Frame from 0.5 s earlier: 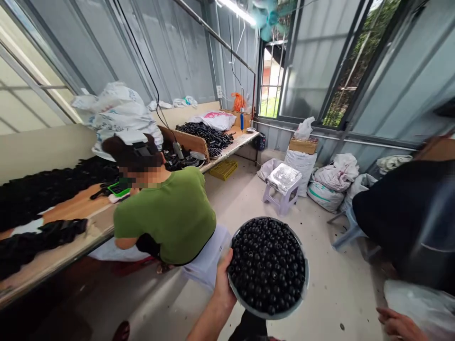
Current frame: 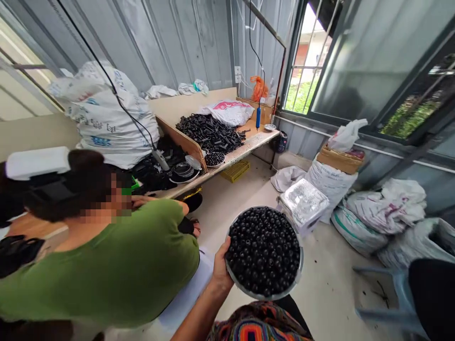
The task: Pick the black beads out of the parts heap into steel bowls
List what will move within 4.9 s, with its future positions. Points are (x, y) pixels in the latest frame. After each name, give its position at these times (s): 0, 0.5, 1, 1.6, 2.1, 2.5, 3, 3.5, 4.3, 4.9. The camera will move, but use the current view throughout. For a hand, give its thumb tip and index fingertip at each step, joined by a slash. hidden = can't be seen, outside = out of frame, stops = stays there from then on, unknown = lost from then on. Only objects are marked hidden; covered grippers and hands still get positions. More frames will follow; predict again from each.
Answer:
white-rimmed steel bowl of black beads: (264, 252) (265, 168) (238, 140) (225, 132) (227, 130) (227, 129) (228, 129) (228, 133) (228, 135) (231, 136)
plain steel bowl of black beads: (214, 159) (214, 159) (214, 159) (214, 159) (214, 159) (214, 159) (214, 159) (214, 159) (215, 158) (216, 169)
left hand: (233, 238)/(241, 234) (246, 167)/(252, 166) (224, 143)/(227, 141) (216, 138)/(217, 137) (216, 132)/(219, 132) (215, 130)/(217, 131) (214, 129)/(214, 133) (220, 125)/(213, 124) (205, 139)/(206, 142) (221, 156)/(217, 159)

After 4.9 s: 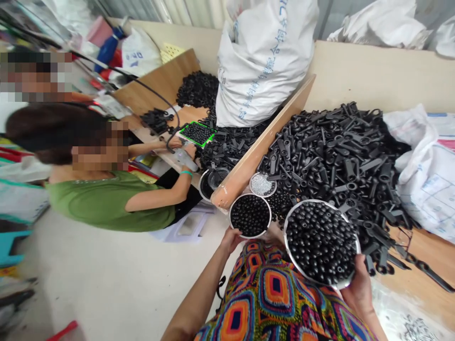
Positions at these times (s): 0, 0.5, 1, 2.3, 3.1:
white-rimmed steel bowl of black beads: (321, 243) (319, 254) hidden (251, 221) (275, 277)
plain steel bowl of black beads: (250, 215) (253, 214) (255, 224) (195, 241) (203, 244)
left hand: (242, 233)/(241, 223) (244, 229)/(243, 225) (233, 240)/(237, 229) (166, 262)/(170, 250) (177, 259)/(180, 248)
right hand: (356, 253)/(342, 245) (349, 259)/(340, 252) unknown

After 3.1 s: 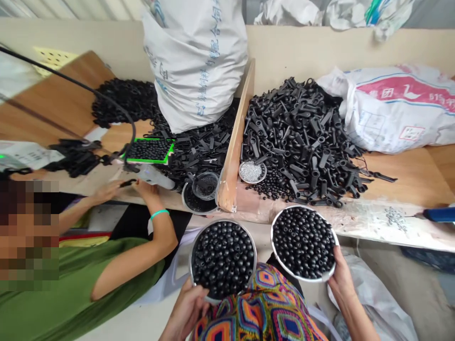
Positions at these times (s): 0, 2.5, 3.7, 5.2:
white-rimmed steel bowl of black beads: (304, 242) (261, 203) stops
plain steel bowl of black beads: (223, 260) hidden (245, 263) (247, 247)
right hand: (332, 246)/(325, 241) (261, 208)/(253, 202) (278, 208)/(270, 201) (244, 199)/(238, 197)

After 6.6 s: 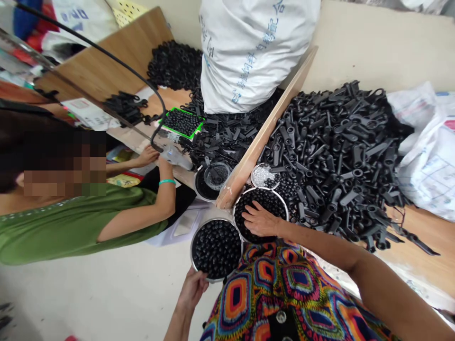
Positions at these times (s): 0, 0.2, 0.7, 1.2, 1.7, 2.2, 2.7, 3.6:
plain steel bowl of black beads: (216, 249) (217, 247) (217, 248) (217, 247) (216, 246) (217, 245) (219, 250) (251, 227)
left hand: (209, 274)/(202, 270) (207, 272)/(201, 268) (207, 273)/(202, 267) (206, 270)/(201, 265) (206, 269)/(200, 264) (207, 268)/(202, 264) (210, 278)/(204, 271) (235, 249)/(233, 237)
right hand: (248, 231)/(247, 224) (262, 218)/(262, 215) (262, 203)/(261, 201) (238, 218)/(238, 212) (274, 203)/(275, 202) (252, 216)/(247, 212) (261, 221)/(254, 212) (268, 197)/(264, 196)

